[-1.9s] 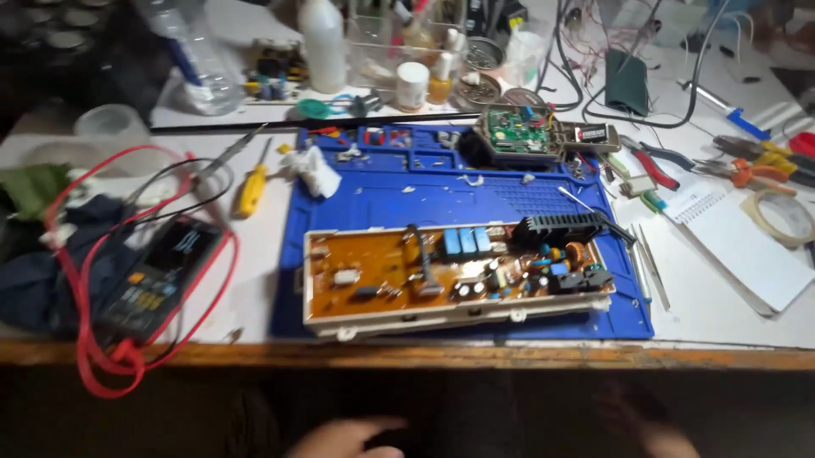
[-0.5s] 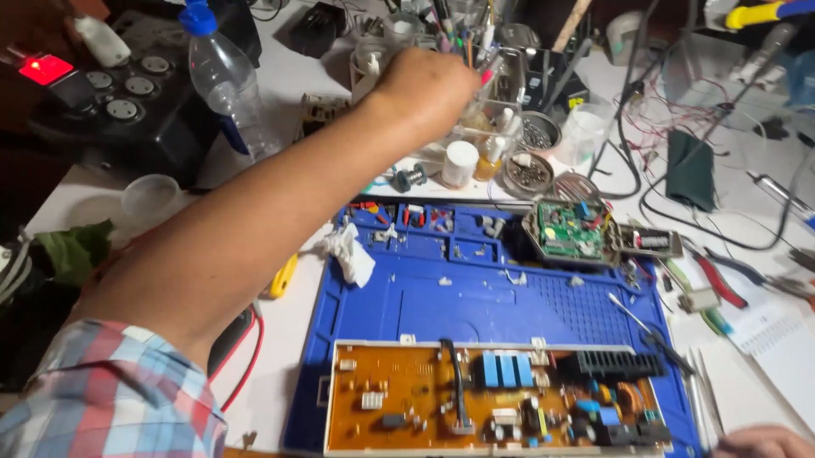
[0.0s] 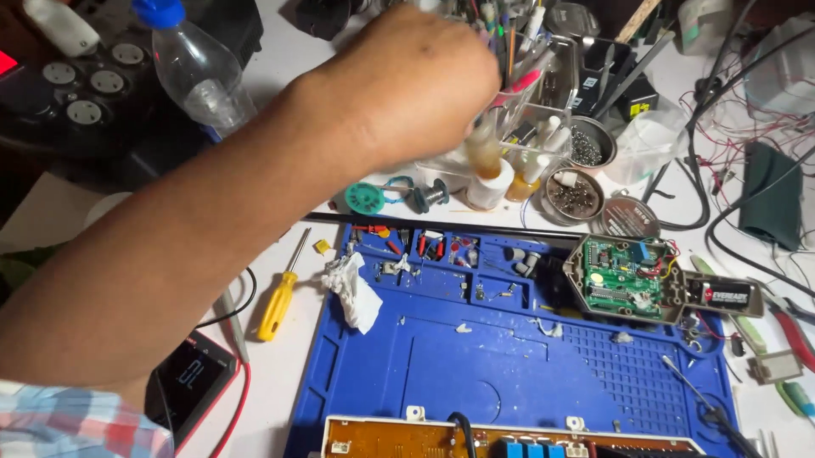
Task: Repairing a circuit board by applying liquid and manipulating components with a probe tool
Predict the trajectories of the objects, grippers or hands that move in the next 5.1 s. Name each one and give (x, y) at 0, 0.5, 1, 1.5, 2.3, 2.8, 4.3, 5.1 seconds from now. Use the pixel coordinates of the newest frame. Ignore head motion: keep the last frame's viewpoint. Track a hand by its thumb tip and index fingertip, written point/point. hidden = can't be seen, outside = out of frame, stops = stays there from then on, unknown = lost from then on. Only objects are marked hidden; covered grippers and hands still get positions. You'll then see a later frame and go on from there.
amber liquid bottle with dark cap: (483, 148) (566, 270) (642, 428) (646, 442) (456, 213) hidden hidden (446, 211)
left hand: (457, 102)/(450, 115) (505, 241)/(518, 230) (558, 389)/(575, 353) (590, 415)/(587, 366) (438, 194)/(442, 179) (530, 185)/(525, 166) (527, 101)/(545, 108) outside

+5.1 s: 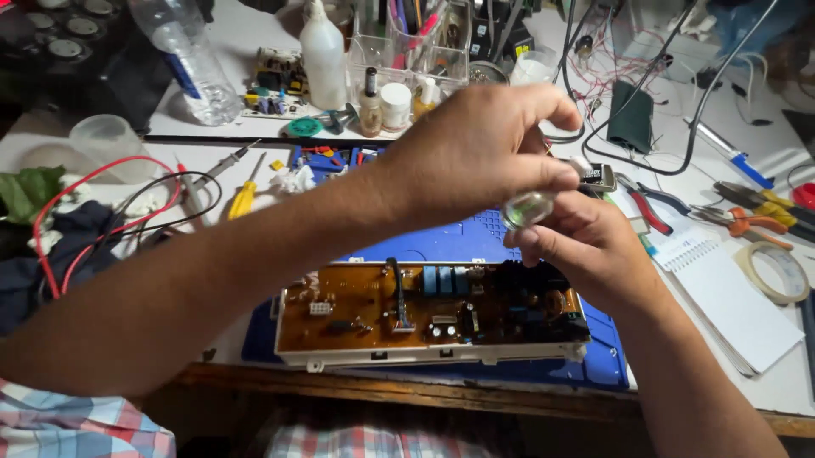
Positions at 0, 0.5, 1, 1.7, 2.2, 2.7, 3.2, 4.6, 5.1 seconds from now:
clear nail polish bottle with white cap: (527, 207) (501, 368) (418, 444) (421, 441) (428, 436) (431, 455) outside hidden hidden
left hand: (563, 182)/(565, 151) (479, 406)/(503, 341) outside/(412, 429) (393, 452)/(407, 413) (400, 443)/(413, 399) outside/(425, 430) outside unknown
right hand: (519, 238)/(513, 228) (520, 390)/(498, 384) (467, 434)/outside (461, 451)/outside outside/(447, 453) (468, 452)/outside outside unknown

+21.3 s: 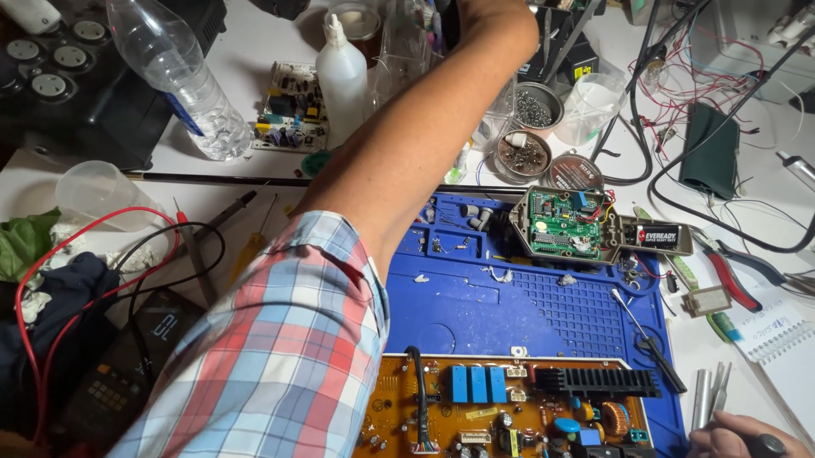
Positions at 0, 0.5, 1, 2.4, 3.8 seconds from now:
green nail polish bottle with black cap: hidden (755, 447) outside outside outside

